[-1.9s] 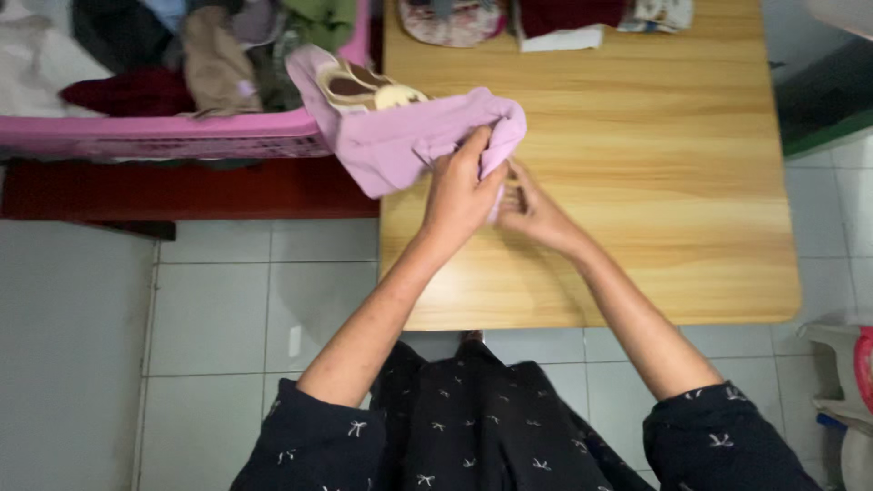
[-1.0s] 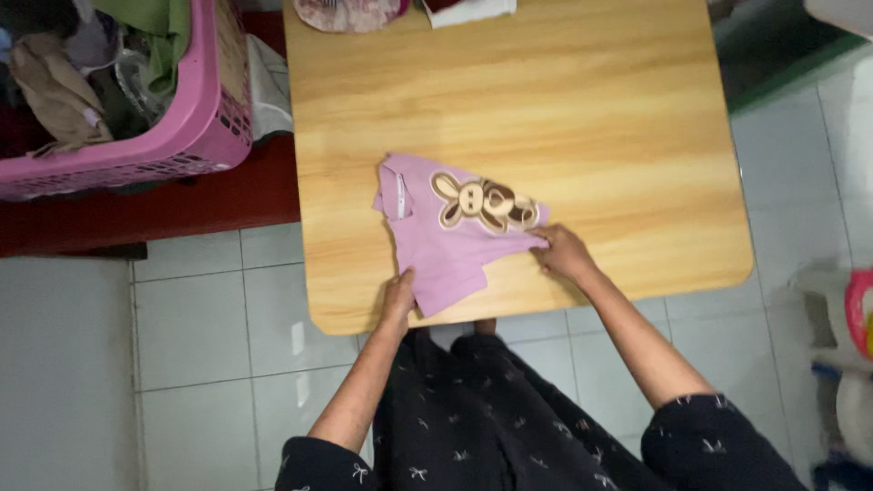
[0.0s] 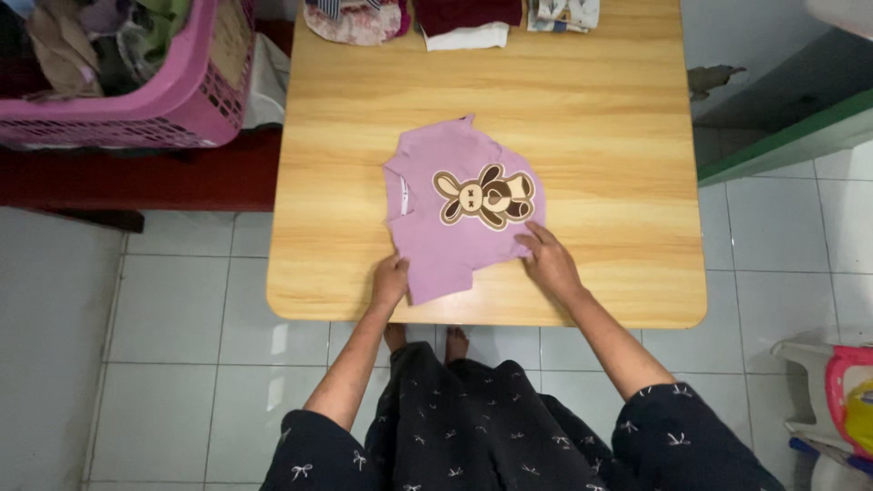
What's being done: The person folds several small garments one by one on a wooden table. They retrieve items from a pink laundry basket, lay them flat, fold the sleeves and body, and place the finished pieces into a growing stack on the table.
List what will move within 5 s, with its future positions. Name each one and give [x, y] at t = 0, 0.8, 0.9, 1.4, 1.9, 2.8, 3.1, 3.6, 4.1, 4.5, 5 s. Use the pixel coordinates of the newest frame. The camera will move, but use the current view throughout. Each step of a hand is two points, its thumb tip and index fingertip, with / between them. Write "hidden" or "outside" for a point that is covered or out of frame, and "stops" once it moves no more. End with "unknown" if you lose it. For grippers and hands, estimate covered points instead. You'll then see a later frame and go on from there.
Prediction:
lilac bunny T-shirt: [461, 207] [477, 261] [478, 267] [483, 279] [470, 227] [461, 200] [461, 200] [451, 192] [459, 216] [465, 239] [470, 194]
left hand: [406, 256]/[407, 258] [431, 196]/[409, 177] [442, 190]/[418, 171] [445, 214]/[439, 201] [421, 178]/[431, 146] [454, 249]/[446, 217] [400, 258]/[397, 227] [403, 275]/[409, 265] [369, 197]/[385, 174] [409, 166]/[412, 164] [432, 227]/[433, 194]
right hand: [526, 258]/[516, 237] [517, 200]/[508, 177] [506, 204]/[500, 186] [501, 210]/[491, 201] [541, 175]/[545, 148] [470, 234]/[477, 209] [530, 242]/[539, 220] [514, 248]/[512, 234] [537, 202]/[535, 200] [521, 191]/[521, 194] [454, 204]/[450, 187]

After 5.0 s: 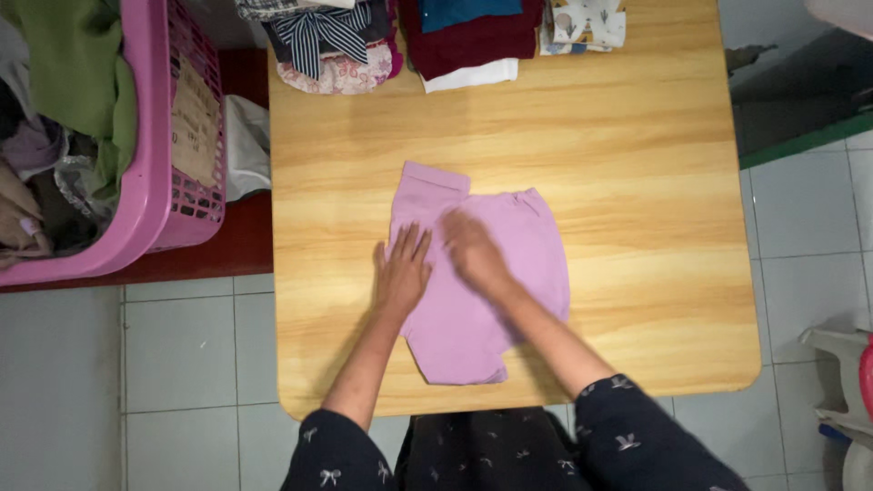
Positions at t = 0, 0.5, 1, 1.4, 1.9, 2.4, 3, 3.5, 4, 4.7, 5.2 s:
lilac bunny T-shirt: [464, 280] [464, 280] [464, 280] [464, 280] [438, 305] [441, 301] [454, 307] [447, 324] [461, 332] [468, 317] [453, 330]
left hand: [430, 266]/[427, 230] [428, 262]/[421, 231] [408, 299]/[408, 268] [423, 356]/[433, 324] [413, 346]/[418, 331] [397, 329]/[379, 279] [407, 346]/[380, 285] [398, 267]/[373, 240] [402, 295]/[406, 274] [394, 321]/[372, 305] [442, 320]/[424, 281]
right hand: [451, 241]/[445, 221] [515, 239]/[517, 216] [553, 272]/[561, 243] [530, 316]/[523, 285] [525, 325]/[525, 326] [519, 310]/[515, 274] [460, 304]/[445, 286] [498, 290]/[493, 259] [542, 296]/[530, 279] [433, 328]/[425, 302] [452, 283]/[425, 283]

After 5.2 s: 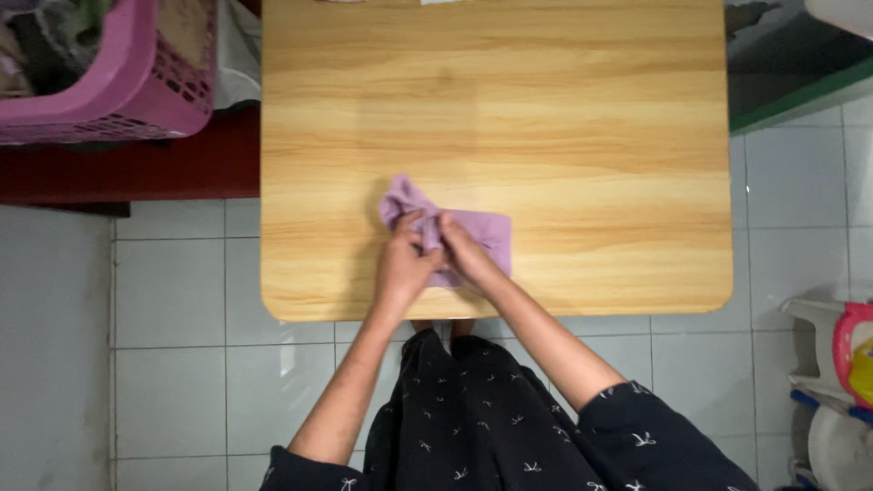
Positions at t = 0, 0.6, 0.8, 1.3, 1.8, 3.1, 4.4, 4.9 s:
lilac bunny T-shirt: [450, 239] [483, 253] [482, 254] [456, 232] [442, 228] [564, 15] outside outside
left hand: [436, 253]/[420, 216] [468, 263]/[468, 223] [472, 264]/[466, 219] [404, 243]/[401, 238] [421, 242]/[419, 243] [522, 72]/[515, 20] [349, 130]/[341, 109] [72, 114]/[47, 89]
right hand: [448, 216]/[421, 220] [492, 251]/[509, 219] [475, 257]/[485, 223] [522, 253]/[528, 233] [477, 233]/[482, 227] [575, 77]/[591, 38] [375, 130]/[379, 124] [96, 56]/[96, 48]

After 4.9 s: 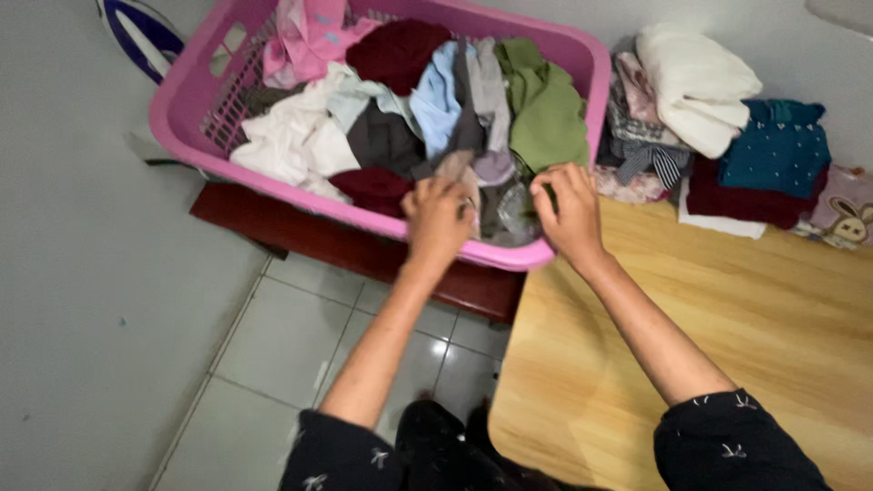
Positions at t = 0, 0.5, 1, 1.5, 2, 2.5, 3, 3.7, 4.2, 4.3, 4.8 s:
pale blue dotted button shirt: [366, 98] [366, 98] [366, 98] [366, 98] [366, 98] [366, 98] [392, 101] [540, 168] [776, 324] [727, 354] [681, 339]
maroon garment: [371, 188] [446, 224] [388, 196] [355, 197] [334, 170] stops
beige garment: [460, 177] [488, 215] stops
dark gray garment: [386, 139] [386, 139] [386, 139] [425, 165] [440, 171] [430, 171] [426, 158] stops
left hand: [469, 210]/[464, 193] [401, 214]/[402, 199] [279, 122]/[281, 110] [377, 162]/[372, 135] [419, 159]/[428, 148] [395, 156]/[403, 148] [389, 131]/[377, 105] [501, 227]/[509, 200] [667, 316]/[685, 303] [648, 322]/[667, 314] [599, 343]/[608, 320]
right hand: [537, 192]/[539, 188] [474, 168]/[472, 159] [477, 216]/[482, 181] [488, 173]/[485, 158] [509, 209]/[497, 187] [443, 166]/[444, 136] [469, 120]/[459, 110] [628, 156]/[622, 138] [808, 281]/[811, 248] [774, 315]/[763, 285] [703, 375]/[704, 336]

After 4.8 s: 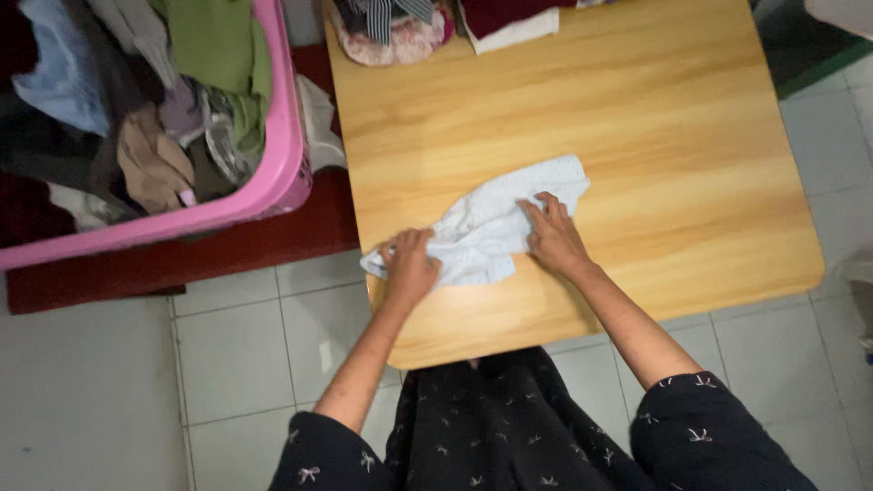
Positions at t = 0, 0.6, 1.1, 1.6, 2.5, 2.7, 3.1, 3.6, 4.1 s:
pale blue dotted button shirt: [484, 225] [502, 233] [595, 149] [516, 219] [542, 235] stops
left hand: [433, 258]/[431, 233] [431, 222]/[425, 207] [466, 218]/[472, 194] [478, 312]/[481, 292] [474, 238]/[472, 205] [469, 233]/[455, 201] [472, 231]/[450, 201] [465, 248]/[453, 218] [471, 302]/[447, 274]
right hand: [535, 238]/[523, 204] [579, 185]/[575, 164] [655, 172]/[640, 150] [592, 261]/[579, 250] [562, 202]/[551, 184] [563, 190]/[562, 165] [489, 219]/[486, 193] [575, 204]/[584, 180] [574, 251]/[585, 222]

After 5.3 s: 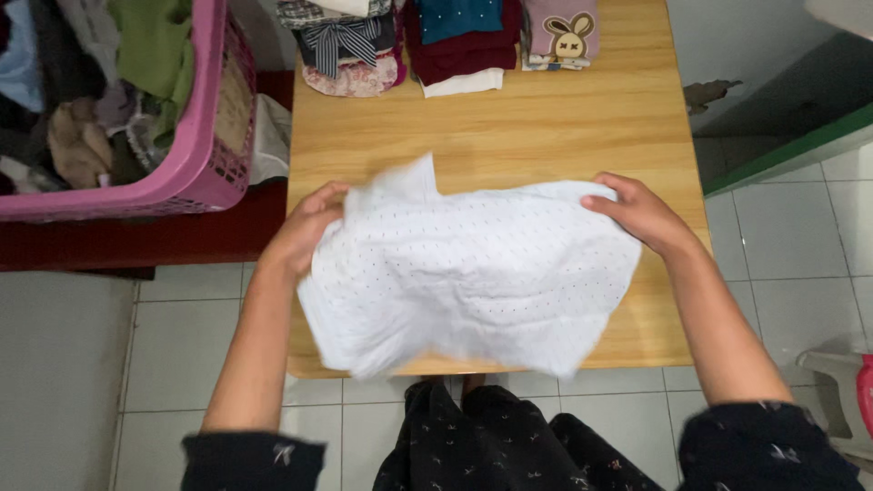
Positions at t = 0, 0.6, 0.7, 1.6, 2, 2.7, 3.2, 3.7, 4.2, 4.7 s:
pale blue dotted button shirt: [471, 273] [475, 286] [474, 283] [469, 219] [469, 219] [469, 219] [469, 219] [457, 247] [457, 249] [455, 236]
left hand: [347, 217]/[354, 199] [411, 213]/[391, 203] [410, 201]/[415, 195] [415, 226]/[395, 197] [422, 257]/[407, 229] [431, 300]/[430, 272] [385, 332]/[399, 309] [398, 327]/[404, 318] [385, 274]/[398, 268] [383, 296]/[386, 285]
right hand: [588, 205]/[588, 198] [540, 216]/[549, 202] [546, 207]/[552, 197] [537, 198]/[545, 177] [440, 247]/[444, 222] [471, 287]/[483, 259] [544, 308]/[542, 280] [556, 313]/[551, 303] [545, 265]/[544, 240] [434, 293]/[421, 275]

